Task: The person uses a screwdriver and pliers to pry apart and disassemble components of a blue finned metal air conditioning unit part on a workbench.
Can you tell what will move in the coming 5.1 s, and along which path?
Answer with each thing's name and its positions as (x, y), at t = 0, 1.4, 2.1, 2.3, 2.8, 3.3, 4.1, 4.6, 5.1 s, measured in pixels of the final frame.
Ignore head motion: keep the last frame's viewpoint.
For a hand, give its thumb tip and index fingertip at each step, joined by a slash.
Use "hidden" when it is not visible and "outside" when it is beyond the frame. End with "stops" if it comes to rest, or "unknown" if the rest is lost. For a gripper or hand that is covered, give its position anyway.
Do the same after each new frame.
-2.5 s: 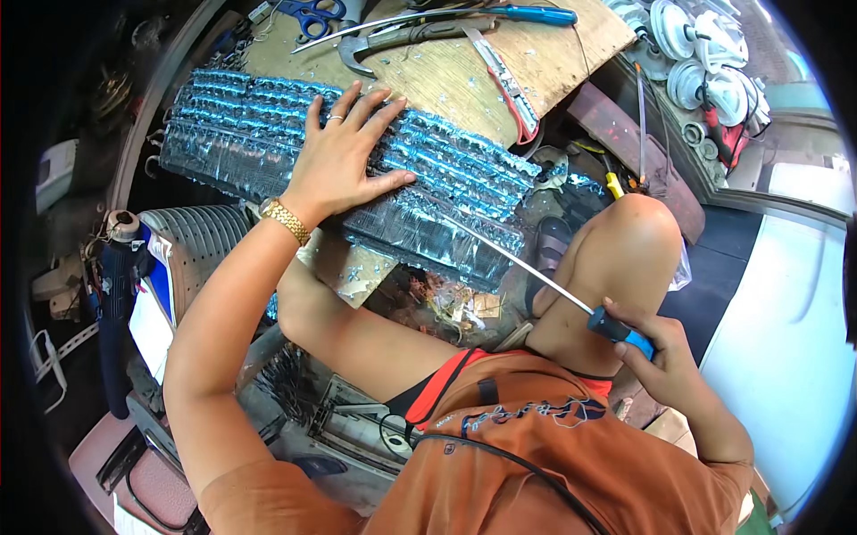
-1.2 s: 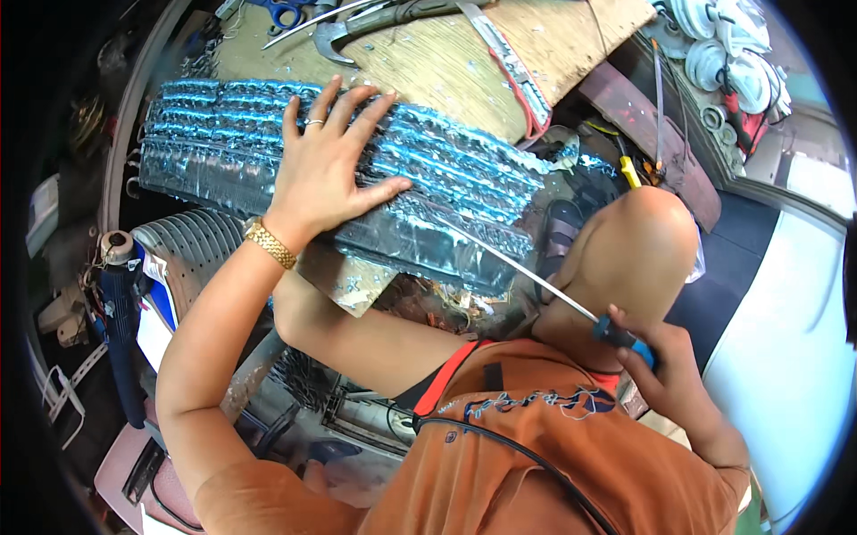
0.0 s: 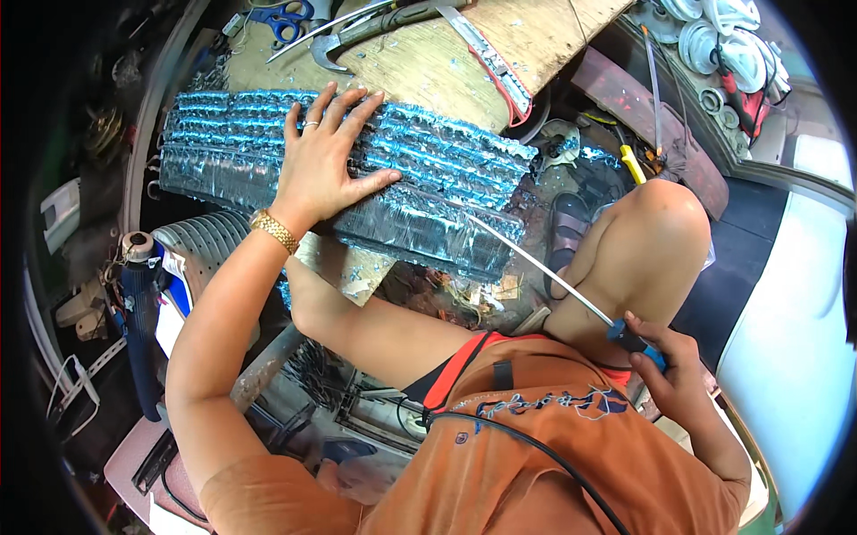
long screwdriver with blue and black handle: (573, 292) (572, 303) (575, 310) (580, 298) (579, 313) (579, 319) (572, 327) (574, 329) (568, 325)
right hand: (630, 363)/(627, 325) (627, 363)/(621, 327) (623, 370)/(621, 341) (625, 360)/(623, 327) (631, 370)/(625, 334) (630, 381)/(627, 349) (619, 388)/(615, 358) (621, 385)/(619, 357) (614, 378)/(612, 350)

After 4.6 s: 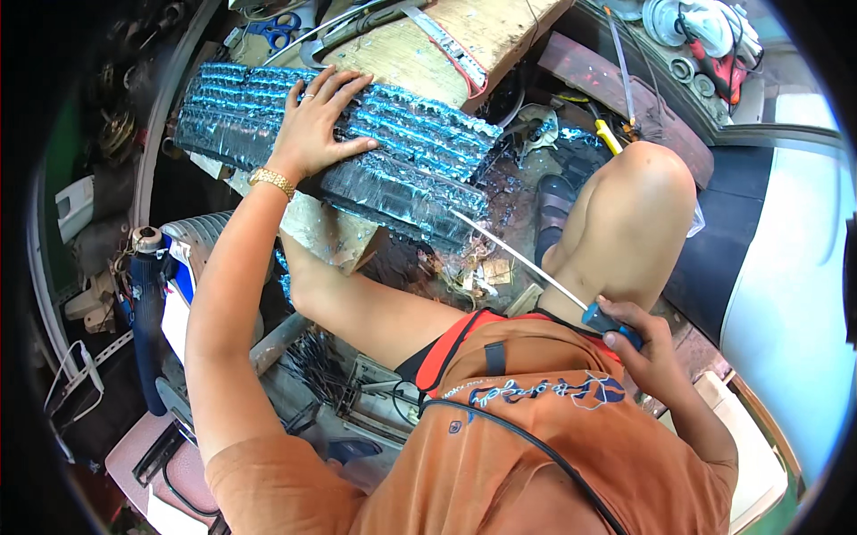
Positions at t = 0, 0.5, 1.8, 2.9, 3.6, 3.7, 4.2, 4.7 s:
long screwdriver with blue and black handle: (552, 281) (546, 279) (429, 85) (391, 43) stops
red utility knife: (450, 48) (450, 48) (450, 48) (465, 180) (471, 182) (471, 185) (476, 184) (491, 187)
left hand: (376, 143)/(372, 77) (377, 148)/(375, 79) (381, 138)/(373, 72) (388, 115)/(375, 66) (387, 113)/(375, 65) (386, 112)/(374, 65) (381, 126)/(370, 73) (380, 126)/(369, 73)
right hand: (608, 339)/(602, 309) (600, 332)/(595, 303) (497, 130)/(483, 89) (482, 206)/(491, 191) (496, 211)/(495, 199) (495, 213)/(495, 201) (497, 212)/(498, 202) (509, 218)/(509, 205)

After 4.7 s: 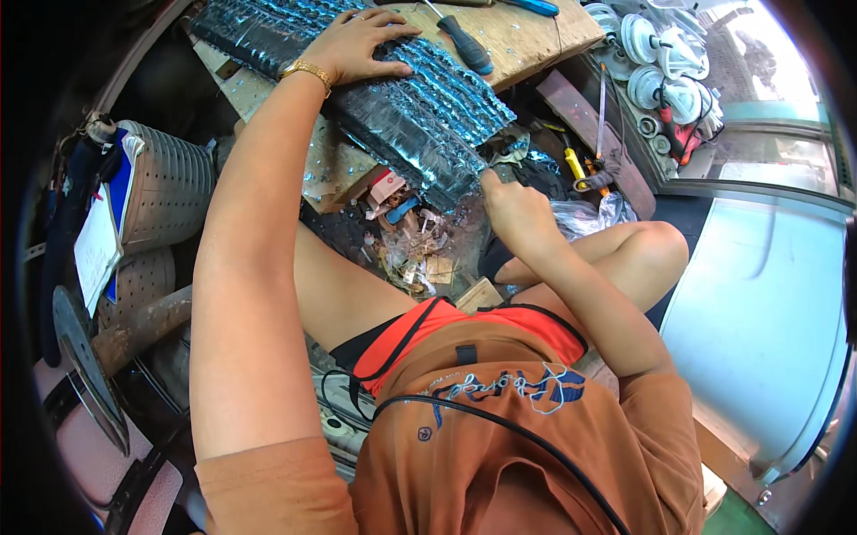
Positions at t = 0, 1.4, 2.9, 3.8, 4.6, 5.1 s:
blue finned metal air conditioner coil: (364, 87) (350, 87) (342, 56) (354, 80) (364, 86) (365, 90)
long screwdriver with blue and black handle: (443, 19) (476, 47) (545, 244) (541, 251) (541, 263) (540, 252)
red utility knife: (482, 167) (500, 35) stops
right hand: (492, 199)/(493, 188) (523, 126)/(520, 79) (604, 307)/(597, 279) (595, 319)/(587, 284) (586, 325)/(579, 294) (583, 313)/(576, 285)

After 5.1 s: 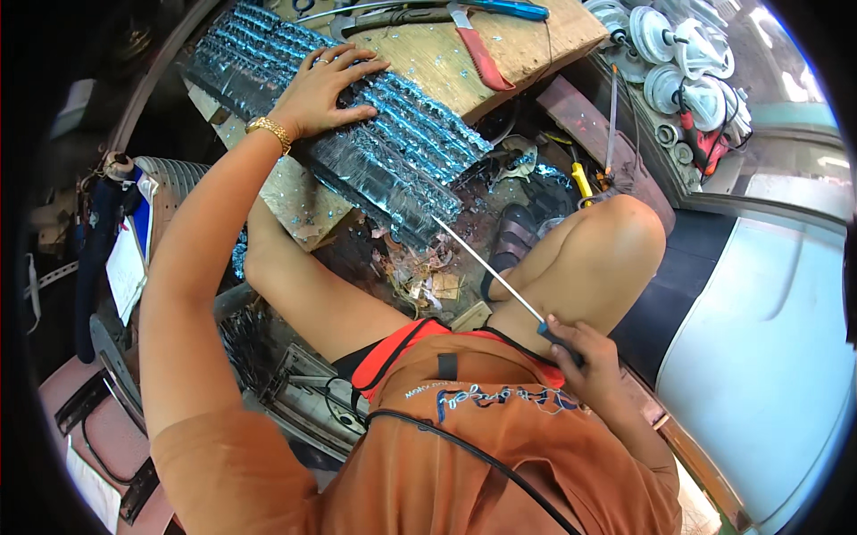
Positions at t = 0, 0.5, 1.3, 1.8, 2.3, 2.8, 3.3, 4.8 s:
long screwdriver with blue and black handle: (512, 292) (516, 303) (519, 296) (517, 281) (519, 262) (507, 271) (486, 265) (485, 247)
right hand: (558, 352)/(551, 324) (558, 363)/(553, 338) (560, 357)/(555, 329) (560, 346)/(555, 317) (575, 330)/(562, 303) (560, 344)/(553, 314) (539, 326)/(530, 302) (542, 306)/(528, 280)

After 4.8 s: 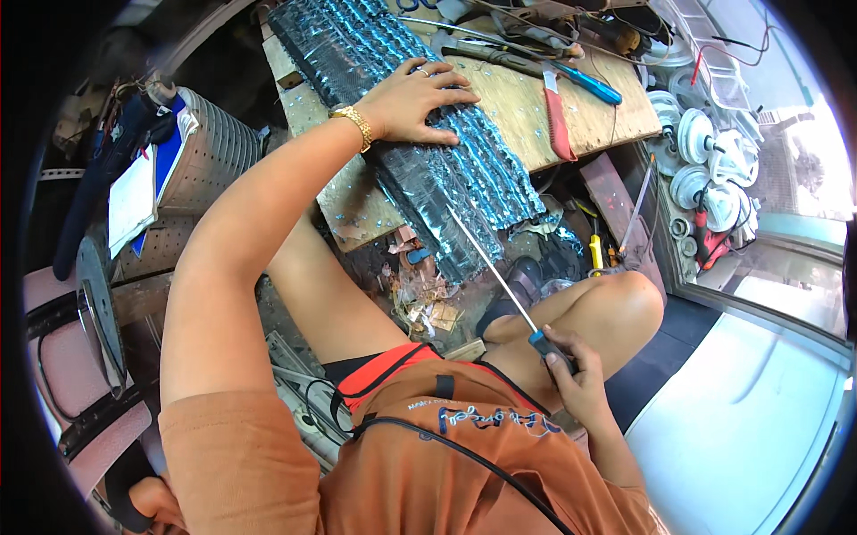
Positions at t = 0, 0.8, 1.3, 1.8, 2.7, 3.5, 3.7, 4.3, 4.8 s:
long screwdriver with blue and black handle: (513, 297) (509, 286) (505, 280) (506, 291) (505, 273) stops
left hand: (454, 141)/(475, 98) (453, 142)/(476, 99) (452, 141)/(476, 97) (457, 146)/(479, 102) (416, 88)/(401, 46) stops
right hand: (551, 360)/(544, 335) (548, 349)/(542, 325) (547, 343)/(542, 319) (550, 356)/(543, 329) (540, 346)/(534, 310) (545, 341)/(538, 311) (547, 339)/(539, 308) (536, 347)/(532, 318) (549, 340)/(539, 311)

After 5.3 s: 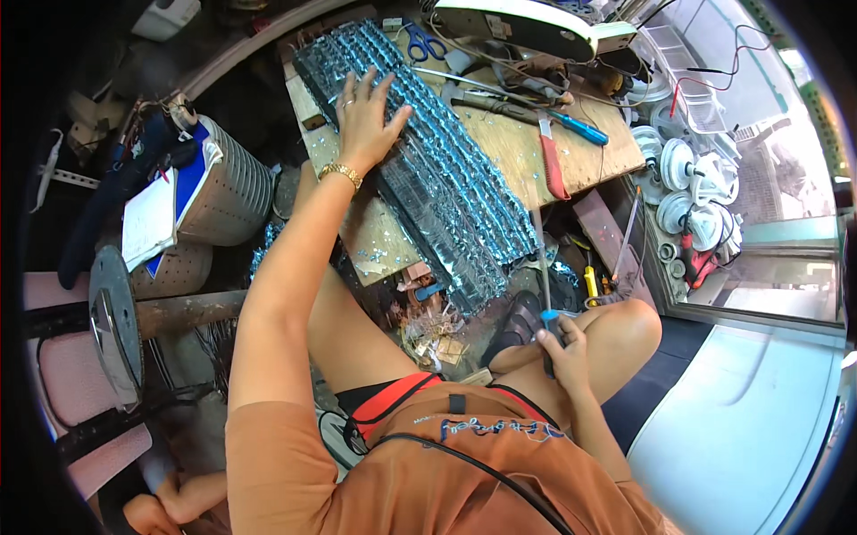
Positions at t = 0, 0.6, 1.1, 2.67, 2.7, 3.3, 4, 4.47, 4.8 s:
blue finned metal air conditioner coil: (418, 160) (421, 162) (427, 190) (413, 172) (413, 171) (415, 160) (414, 177) (405, 176) (405, 176)
long screwdriver with blue and black handle: (545, 284) (542, 258) (555, 278) (493, 291) (493, 291) (425, 265) (514, 295) (508, 204) (389, 135)
left hand: (407, 108)/(385, 75) (342, 104)/(309, 89) (416, 110)/(410, 83) (449, 134)/(444, 99) (450, 135)/(445, 99) (448, 131)/(449, 104) (398, 80)/(401, 70) (377, 84)/(370, 72) (388, 85)/(385, 73)
right hand: (536, 336)/(539, 317) (513, 295)/(514, 286) (547, 347)/(560, 318) (532, 358)/(523, 320) (530, 358)/(520, 321) (490, 331)/(468, 303) (542, 368)/(551, 327) (487, 301)/(479, 267) (404, 246)/(369, 217)

